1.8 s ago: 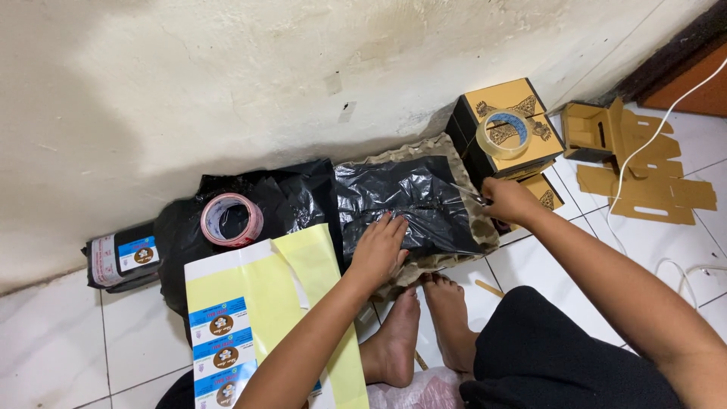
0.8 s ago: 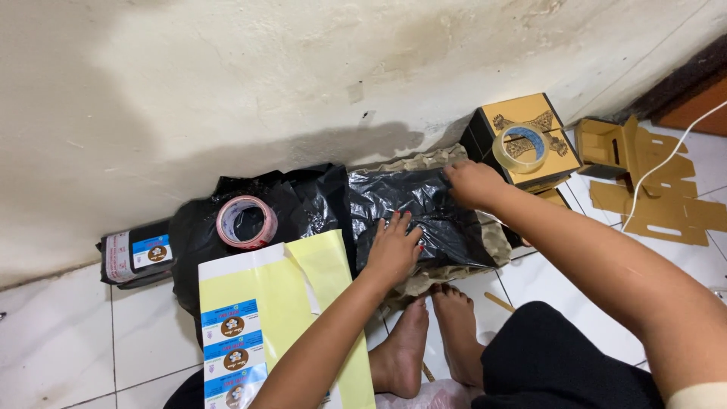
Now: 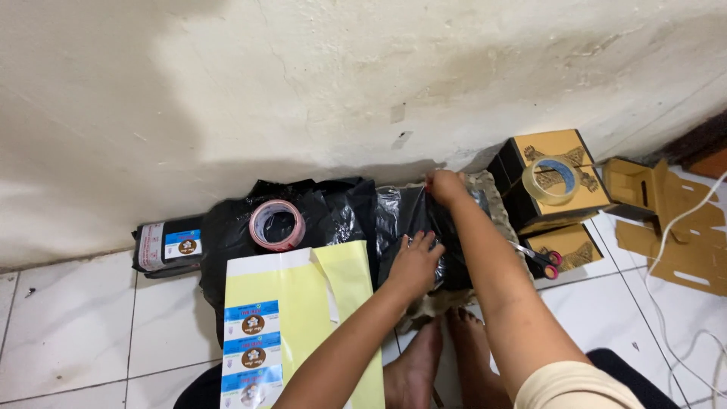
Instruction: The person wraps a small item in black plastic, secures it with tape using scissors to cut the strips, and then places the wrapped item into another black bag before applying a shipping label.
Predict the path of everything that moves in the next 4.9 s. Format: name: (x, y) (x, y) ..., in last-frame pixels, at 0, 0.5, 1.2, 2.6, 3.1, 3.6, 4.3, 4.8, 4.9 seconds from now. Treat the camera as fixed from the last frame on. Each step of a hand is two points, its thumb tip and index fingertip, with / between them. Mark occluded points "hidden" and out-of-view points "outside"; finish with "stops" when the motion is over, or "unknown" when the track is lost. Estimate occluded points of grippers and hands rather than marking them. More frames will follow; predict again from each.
black plastic-wrapped package: (423, 233) (436, 237) (441, 248) (444, 249) (438, 248) (436, 250) (440, 252) (440, 259) (443, 259)
yellow label backing sheet: (298, 327) (298, 327) (298, 327) (298, 327) (298, 327) (298, 327) (298, 327) (286, 347) (275, 337)
left hand: (432, 266)/(439, 251) (432, 250)/(438, 231) (431, 245)/(423, 238) (394, 222)/(394, 213) (366, 230)/(364, 232) (414, 262)/(420, 247) (417, 272)/(422, 257) (416, 274)/(420, 268) (422, 272)/(425, 265)
right hand: (429, 182)/(427, 186) (446, 199)/(443, 201) (444, 232)/(441, 235) (436, 256)/(432, 253) (434, 255)/(430, 252) (428, 263)/(426, 261) (419, 292)/(419, 297) (344, 307)/(348, 283) (325, 291)/(334, 260)

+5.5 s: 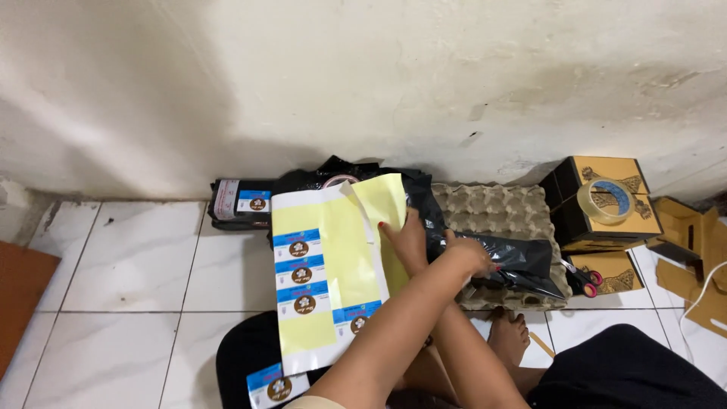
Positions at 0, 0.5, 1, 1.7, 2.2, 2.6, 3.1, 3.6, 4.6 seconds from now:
yellow label backing sheet: (343, 270) (344, 266) (354, 223) stops
blue and white sticker label: (277, 385) (277, 385) (277, 385) (291, 384) (291, 387) (294, 395) outside (353, 230) (353, 232)
left hand: (496, 266)/(473, 264) (504, 259)/(477, 258) (502, 258)/(475, 260) (496, 261)/(474, 264) (490, 265)/(475, 271) (487, 266)/(473, 272) (492, 265)/(474, 273) (489, 265)/(468, 267) (471, 263)/(466, 277)
right hand: (377, 225)/(401, 212) (306, 374)/(288, 316) (339, 284)/(334, 281) (294, 374)/(293, 331) (299, 373)/(301, 361) (250, 401)/(256, 387) (229, 372)/(230, 363) (357, 225)/(359, 217) (351, 240)/(351, 237)

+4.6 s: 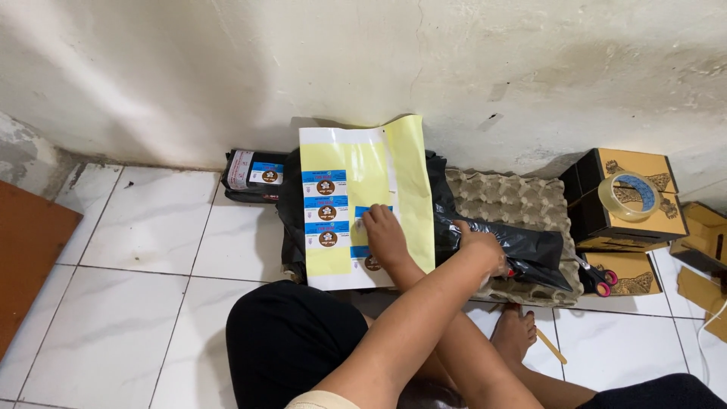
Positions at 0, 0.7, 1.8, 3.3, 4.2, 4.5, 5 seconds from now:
black plastic-wrapped package: (503, 250) (507, 249) (490, 243) (492, 240) (502, 236) stops
blue and white sticker label: (368, 216) (372, 218) (402, 209) stops
left hand: (485, 256)/(479, 270) (509, 270)/(484, 264) (475, 256)/(475, 254) (474, 260)/(474, 245) (473, 236)/(474, 229) (482, 215)/(480, 216) (478, 217)/(476, 220)
right hand: (365, 224)/(365, 221) (361, 239)/(373, 218) (532, 267)/(523, 261) (564, 231)/(571, 232) (486, 261)/(483, 247) (479, 258)/(481, 243) (468, 251)/(478, 230)

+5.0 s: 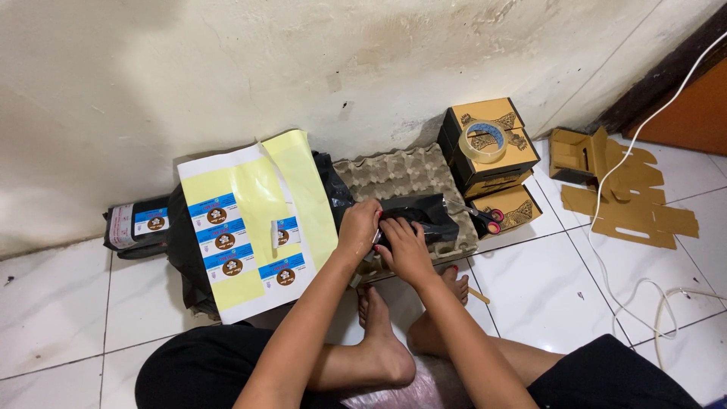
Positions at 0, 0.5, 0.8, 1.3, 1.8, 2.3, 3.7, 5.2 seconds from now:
left hand: (379, 211)/(379, 214) (379, 215)/(377, 220) (378, 221)/(378, 223) (382, 230)/(381, 225) (378, 243)/(385, 224) (378, 243)/(386, 226) (382, 238)/(386, 227) (392, 229)/(393, 229)
right hand: (376, 246)/(380, 224) (378, 250)/(381, 225) (385, 248)/(382, 228) (394, 240)/(395, 225) (394, 241)/(400, 220) (453, 196)/(454, 203) (393, 241)/(385, 215) (405, 234)/(409, 226)

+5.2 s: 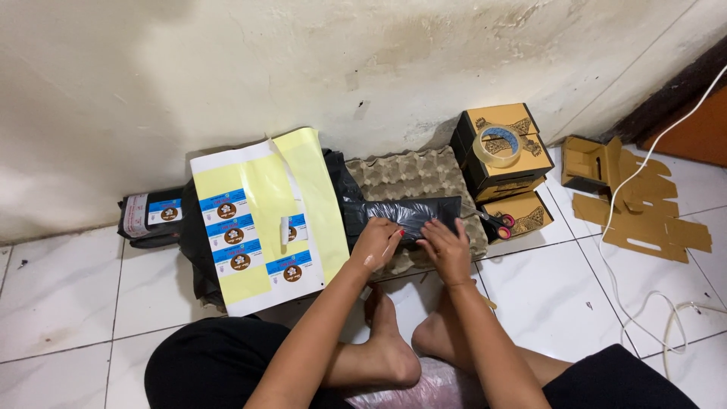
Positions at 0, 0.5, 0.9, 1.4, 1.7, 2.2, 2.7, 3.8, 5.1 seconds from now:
strip of clear tape: (386, 249) (399, 244) (398, 249) (427, 225) (414, 228) (407, 231) stops
left hand: (403, 234)/(403, 233) (405, 231)/(404, 234) (404, 232)/(404, 231) (394, 239)/(405, 228) stops
right hand: (416, 240)/(420, 231) (403, 232)/(398, 245) (398, 253)/(397, 252) (433, 225)/(429, 225) (420, 228)/(421, 229) (414, 233)/(412, 229) (416, 238)/(410, 233) (415, 239)/(408, 236) (416, 254)/(405, 238)

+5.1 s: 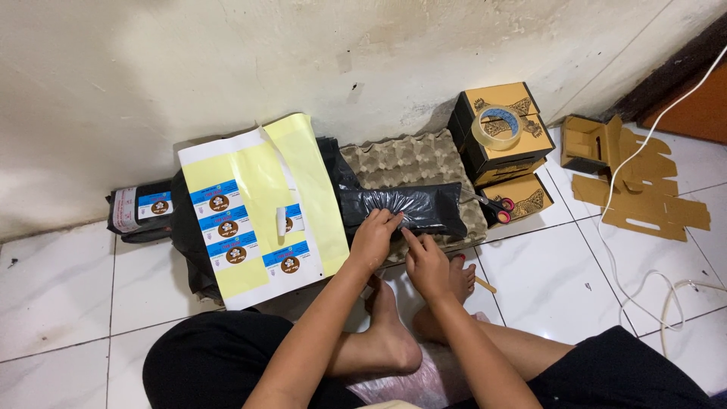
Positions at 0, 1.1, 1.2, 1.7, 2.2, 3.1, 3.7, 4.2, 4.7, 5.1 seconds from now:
black plastic-wrapped package: (402, 210) (401, 211) (401, 212) (402, 211) (400, 216) (415, 192) (424, 178) (402, 182) (388, 187) (396, 206)
left hand: (389, 229)/(401, 219) (399, 231)/(399, 214) (398, 231)/(398, 211) (397, 232)/(396, 202) (409, 243)/(400, 185) (400, 236)/(363, 172) (372, 193)/(323, 174) (429, 211)/(369, 180) (374, 208)/(361, 166) (388, 228)/(389, 187)
right hand: (413, 247)/(402, 231) (414, 241)/(404, 222) (417, 240)/(411, 214) (421, 235)/(424, 207) (469, 237)/(478, 229) (429, 256)/(437, 205) (459, 202)/(441, 203) (435, 213)/(412, 212) (421, 218)/(439, 180) (416, 199)/(395, 168)

